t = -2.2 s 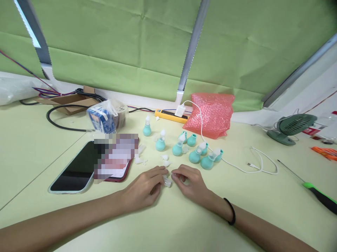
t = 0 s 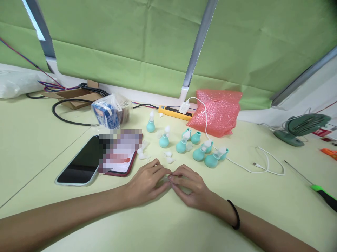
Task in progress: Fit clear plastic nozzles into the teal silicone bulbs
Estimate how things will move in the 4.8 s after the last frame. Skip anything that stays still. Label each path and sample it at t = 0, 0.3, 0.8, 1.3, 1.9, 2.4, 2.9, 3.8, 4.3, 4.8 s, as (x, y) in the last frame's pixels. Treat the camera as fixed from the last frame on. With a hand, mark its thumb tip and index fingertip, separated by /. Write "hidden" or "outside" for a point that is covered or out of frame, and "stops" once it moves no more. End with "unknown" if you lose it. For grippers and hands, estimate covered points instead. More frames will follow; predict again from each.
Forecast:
clear plastic nozzle: (170, 179) (170, 180) (171, 181) (171, 182) (172, 182) (173, 180) (173, 182) (171, 172) (173, 177) (173, 182)
teal silicone bulb: (223, 155) (223, 155) (223, 155) (223, 155) (223, 155) (223, 155) (223, 155) (251, 153) (187, 178) (186, 183)
left hand: (170, 182)/(171, 177) (169, 182)/(170, 179) (169, 181)/(170, 181) (169, 182)/(169, 182) (170, 183)/(171, 183) (170, 183)/(173, 181) (169, 184)/(173, 179) (167, 177)/(173, 169) (166, 184)/(174, 175) (167, 186)/(174, 181)
right hand: (175, 185)/(168, 182) (174, 186)/(168, 183) (175, 185)/(170, 180) (174, 186)/(169, 182) (174, 186)/(170, 182) (176, 187)/(173, 177) (252, 128)/(253, 118) (230, 153)/(228, 148) (185, 182)/(185, 172) (186, 183)/(182, 181)

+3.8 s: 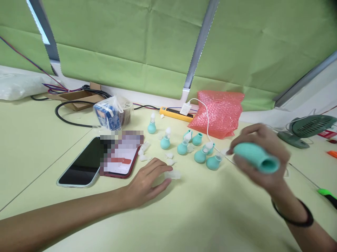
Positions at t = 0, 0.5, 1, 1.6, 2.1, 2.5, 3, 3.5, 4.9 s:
clear plastic nozzle: (173, 175) (175, 180) (175, 185) (173, 184) (172, 181) (172, 188) (174, 191) (175, 197) (177, 178)
teal silicone bulb: (255, 157) (189, 181) (188, 186) (187, 185) (186, 187) (185, 192) (188, 192) (190, 199) (189, 186)
left hand: (169, 180)/(175, 172) (168, 187)/(176, 178) (168, 189)/(175, 184) (169, 189)/(176, 183) (170, 186)/(174, 175) (172, 193)/(176, 185) (174, 196)/(180, 194) (170, 205)/(180, 206) (154, 161)/(153, 163)
right hand: (233, 155)/(231, 151) (187, 185)/(186, 175) (188, 186)/(184, 184) (183, 190)/(181, 183) (181, 193)/(182, 191) (182, 195)/(180, 195) (183, 207)/(187, 202) (188, 221)/(191, 215) (173, 187)/(175, 185)

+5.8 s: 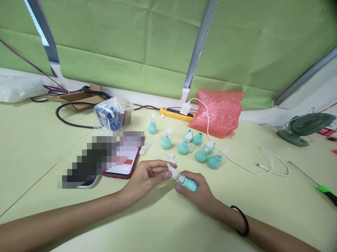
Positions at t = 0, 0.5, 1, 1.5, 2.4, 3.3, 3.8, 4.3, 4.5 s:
clear plastic nozzle: (179, 178) (178, 179) (177, 181) (177, 183) (198, 155) stops
teal silicone bulb: (190, 184) (190, 185) (189, 187) (189, 187) (192, 162) stops
white nozzle tip: (172, 170) (171, 172) (169, 175) (169, 178) (202, 149) stops
clear plastic nozzle: (146, 148) (146, 148) (146, 148) (146, 148) (146, 148) (147, 148) (156, 158) (167, 172) (173, 173)
left hand: (174, 174)/(177, 167) (174, 174)/(171, 174) (173, 177)/(172, 176) (172, 181)/(172, 179) (166, 177)/(173, 163) (142, 155)/(152, 154) (146, 161)/(156, 164) (160, 174)/(167, 178) (155, 170)/(157, 169)
right hand: (175, 187)/(177, 186) (176, 185)/(175, 184) (175, 188)/(175, 187) (173, 190)/(176, 191) (195, 158)/(196, 155) (200, 160)/(203, 151) (194, 172)/(195, 170) (178, 184)/(172, 174) (176, 186)/(168, 177)

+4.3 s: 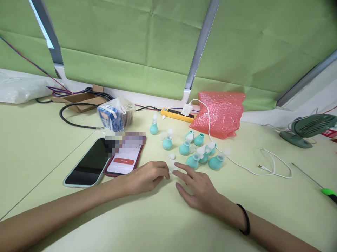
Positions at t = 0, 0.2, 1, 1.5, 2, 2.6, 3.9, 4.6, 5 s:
clear plastic nozzle: (169, 172) (175, 173) (176, 182) (176, 184) (177, 186) stops
left hand: (161, 174)/(169, 178) (157, 170)/(159, 169) (150, 172)/(150, 179) (170, 183)/(175, 185) (171, 185)/(183, 188) (169, 187)/(183, 183) (172, 190)/(181, 184) (172, 188)/(174, 193) (173, 187)/(177, 188)
right hand: (180, 185)/(174, 174) (177, 186)/(170, 177) (177, 185)/(172, 181) (177, 189)/(175, 182) (175, 192)/(177, 182) (176, 190)/(178, 178) (177, 192)/(176, 182) (177, 192)/(174, 187) (177, 193)/(173, 189)

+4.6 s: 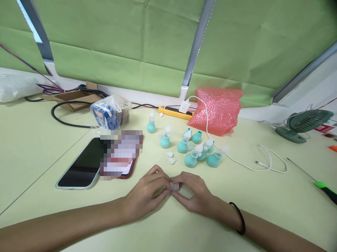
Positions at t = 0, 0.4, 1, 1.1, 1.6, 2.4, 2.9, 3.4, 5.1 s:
left hand: (169, 188)/(171, 193) (171, 187)/(175, 187) (172, 189)/(177, 190) (172, 189)/(177, 187) (173, 190)/(177, 190) (170, 188)/(174, 189) (170, 189)/(173, 192) (169, 188)/(172, 186) (173, 192)/(172, 188)
right hand: (174, 192)/(172, 187) (175, 192)/(170, 189) (175, 193)/(174, 188) (175, 193)/(174, 189) (174, 194)/(175, 191) (174, 193)/(171, 191) (174, 193)/(170, 191) (174, 193)/(171, 188) (249, 133)/(256, 126)

